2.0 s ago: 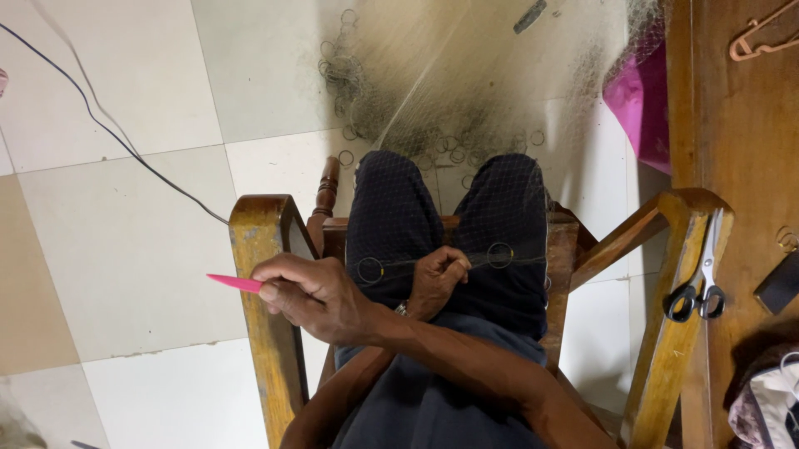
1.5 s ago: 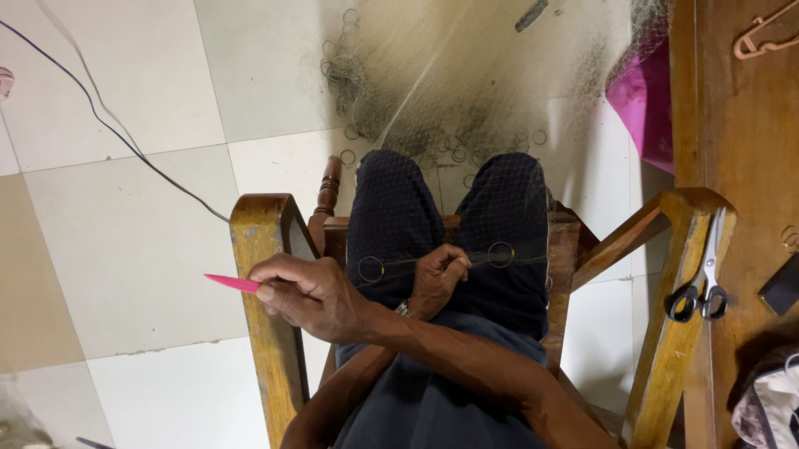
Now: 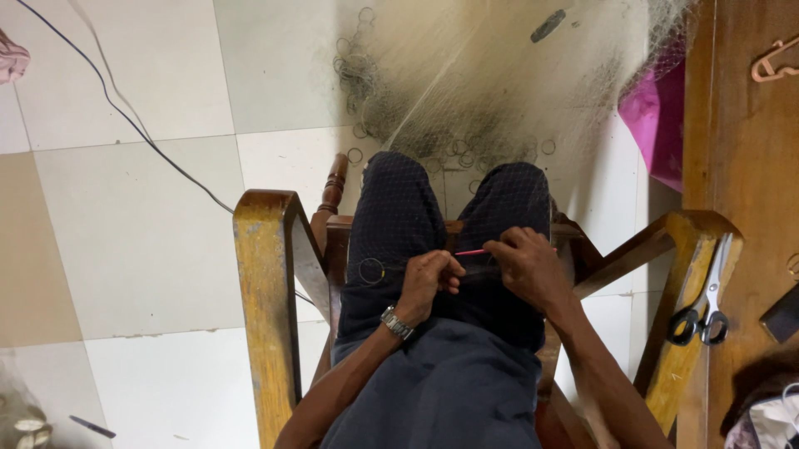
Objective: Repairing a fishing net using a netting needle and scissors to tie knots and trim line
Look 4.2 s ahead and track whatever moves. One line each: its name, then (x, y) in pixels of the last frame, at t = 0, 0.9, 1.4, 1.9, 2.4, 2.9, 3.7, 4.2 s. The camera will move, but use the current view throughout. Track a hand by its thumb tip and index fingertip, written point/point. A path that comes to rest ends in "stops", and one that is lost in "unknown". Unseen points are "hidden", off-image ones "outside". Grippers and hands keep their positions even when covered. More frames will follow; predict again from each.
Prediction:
pink netting needle: (474, 252) (476, 252) (450, 264) (432, 278) (594, 375) (700, 381) (734, 421) (641, 191)
fishing net with metal rings: (474, 110) (475, 107) (482, 107) (484, 109) (484, 113) (486, 115) stops
left hand: (449, 254)/(460, 267) (448, 260)/(455, 272) (452, 257)/(457, 268) (450, 269)/(456, 272) (454, 259)/(457, 269) (468, 256)/(471, 264) (468, 254)/(469, 268) (451, 275)/(459, 263)
right hand: (500, 252)/(487, 252) (495, 249)/(487, 251) (464, 247)/(457, 241) (441, 270)/(436, 270) (569, 376)/(564, 361) (669, 395)/(663, 373) (694, 422)/(696, 394) (623, 198)/(628, 180)

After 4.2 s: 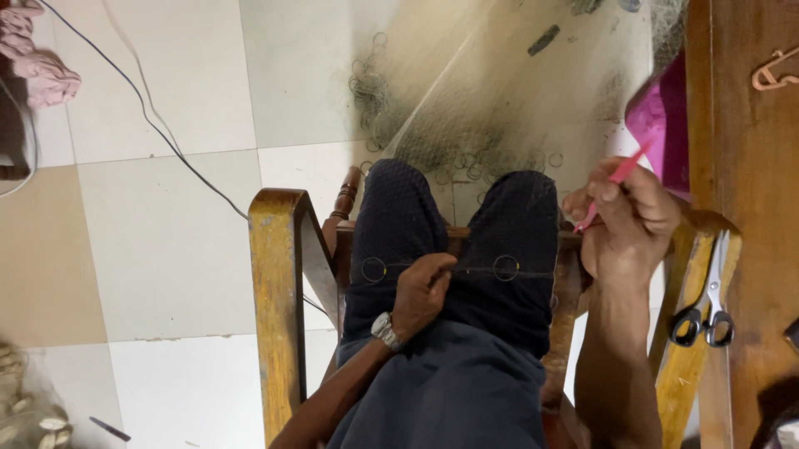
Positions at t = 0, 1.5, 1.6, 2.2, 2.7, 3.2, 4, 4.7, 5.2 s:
pink netting needle: (615, 178) (592, 113) (590, 102) (269, 292) (489, 261) (483, 264) (435, 248) (321, 285) (303, 298)
fishing net with metal rings: (483, 121) (477, 105) (474, 104) (478, 103) (464, 108) (464, 111) (470, 113) (476, 112) (477, 112)
left hand: (449, 272)/(456, 261) (450, 273)/(458, 267) (449, 271)/(460, 264) (462, 246)/(462, 256) (446, 237)/(451, 244) (442, 242)/(448, 252) (440, 254)/(445, 255) (448, 253)/(449, 258) (457, 244)/(457, 253)
right hand: (599, 185)/(603, 168) (570, 127)/(562, 114) (563, 120)/(556, 109) (330, 290)/(289, 272) (512, 270)/(500, 257) (497, 272)/(494, 266) (446, 257)/(448, 247) (353, 268)/(349, 273) (336, 285)/(324, 286)

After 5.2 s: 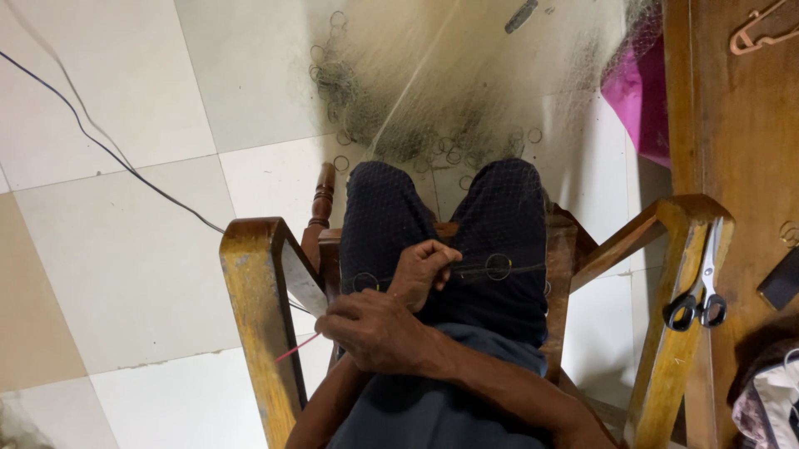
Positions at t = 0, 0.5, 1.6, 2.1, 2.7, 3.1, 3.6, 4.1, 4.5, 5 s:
pink netting needle: (301, 344) (302, 350) (307, 357) (281, 337) (262, 324) (258, 318) (270, 330) (284, 342) (496, 222) (471, 279)
right hand: (334, 324)/(321, 328) (331, 326)/(322, 331) (349, 331)/(331, 336) (326, 306)/(307, 316) (297, 301)/(289, 308) (294, 301)/(285, 305) (315, 314)/(287, 314) (320, 320)/(306, 322) (513, 235)/(505, 227) (485, 292)/(480, 284)

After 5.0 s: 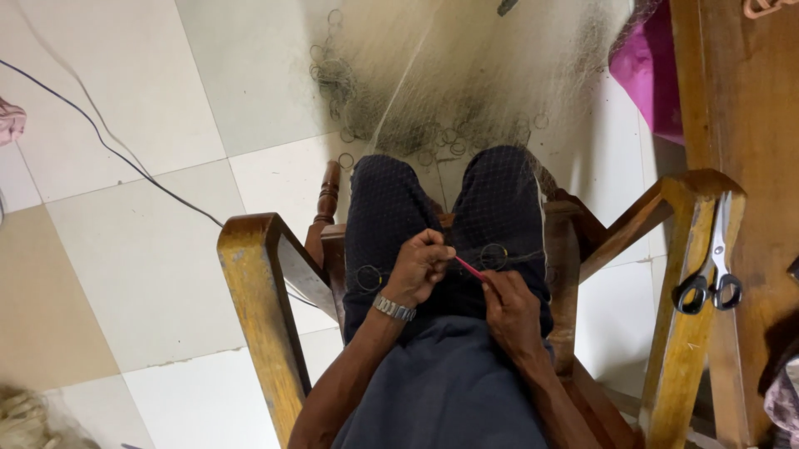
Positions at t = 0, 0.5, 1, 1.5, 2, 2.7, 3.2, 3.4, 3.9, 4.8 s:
pink netting needle: (472, 269) (472, 266) (469, 263) (469, 268) (472, 265) (470, 266) (469, 266) (462, 254) (450, 259) (420, 231)
fishing net with metal rings: (458, 101) (463, 103) (458, 103) (462, 105) (472, 104) (470, 105) (474, 106) (477, 106) (461, 106) (455, 109)
left hand: (456, 254)/(441, 244) (458, 258)/(442, 249) (452, 259)/(435, 251) (458, 262)/(438, 255) (460, 261)/(439, 256) (456, 262)/(436, 258) (461, 268)/(441, 263) (463, 264)/(445, 260) (456, 269)/(449, 264) (454, 264)/(438, 262)
right hand: (487, 282)/(481, 275) (484, 280)/(478, 272) (483, 271)/(478, 268) (480, 277)/(477, 276) (483, 276)/(481, 272) (484, 276)/(482, 274) (483, 277)/(481, 273) (471, 267)/(473, 255) (451, 256)/(460, 261) (428, 235)/(416, 237)

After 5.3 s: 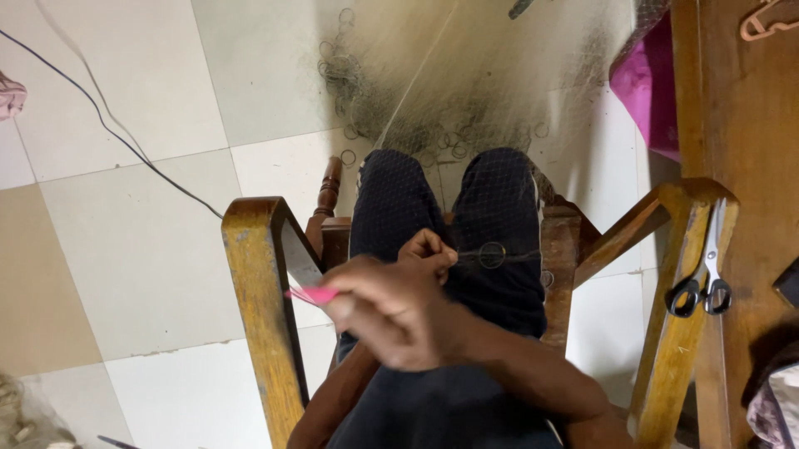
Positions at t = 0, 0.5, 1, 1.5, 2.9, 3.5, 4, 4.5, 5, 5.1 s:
pink netting needle: (316, 294) (239, 291) (273, 234) (266, 222) (261, 334) (277, 371) (277, 373) (279, 370) (261, 262) (253, 248)
left hand: (452, 256)/(434, 256) (452, 254)/(432, 253) (449, 252)/(448, 240) (449, 265)/(452, 258) (450, 245)/(450, 256) (455, 247)/(454, 256) (458, 255)/(463, 260) (457, 247)/(462, 256) (452, 245)/(454, 246) (450, 244)/(452, 245)
right hand: (337, 301)/(320, 290) (263, 292)/(246, 288) (302, 235)/(276, 225) (294, 222)/(268, 220) (295, 328)/(276, 329) (300, 365)/(286, 364) (301, 367)/(287, 367) (304, 365)/(289, 362) (287, 267)/(259, 257) (279, 255)/(255, 241)

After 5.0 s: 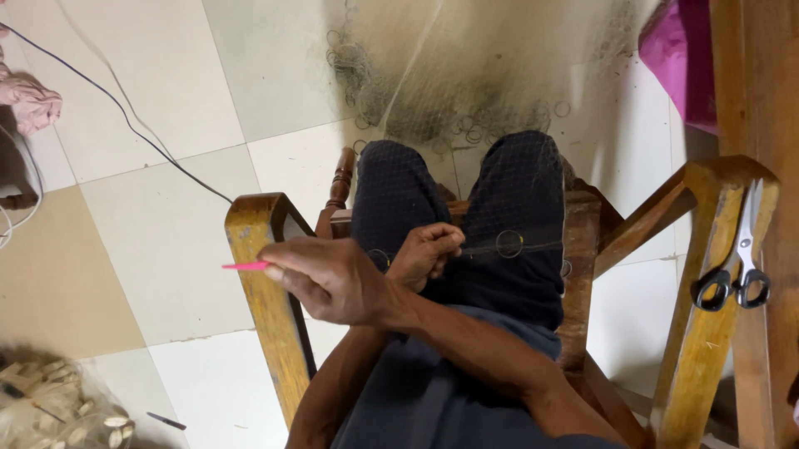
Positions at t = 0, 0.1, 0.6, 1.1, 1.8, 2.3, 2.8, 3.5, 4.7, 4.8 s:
pink netting needle: (251, 266) (243, 252) (233, 248) (242, 274) (482, 248) (476, 252) (436, 230) (240, 323) (548, 212) (562, 216)
left hand: (459, 238)/(462, 239) (457, 236)/(460, 237) (454, 237)/(456, 239) (463, 252)/(464, 249) (459, 243)/(459, 247) (456, 239)/(460, 248) (451, 246)/(455, 249) (445, 236)/(452, 238) (452, 298)/(455, 293) (448, 294)/(452, 290)
right hand: (278, 270)/(249, 260) (270, 258)/(245, 245) (255, 251)/(235, 242) (301, 284)/(252, 262) (506, 257)/(497, 246) (492, 264)/(490, 254) (451, 241)/(449, 232) (280, 305)/(260, 309) (554, 221)/(549, 215) (570, 225)/(564, 216)

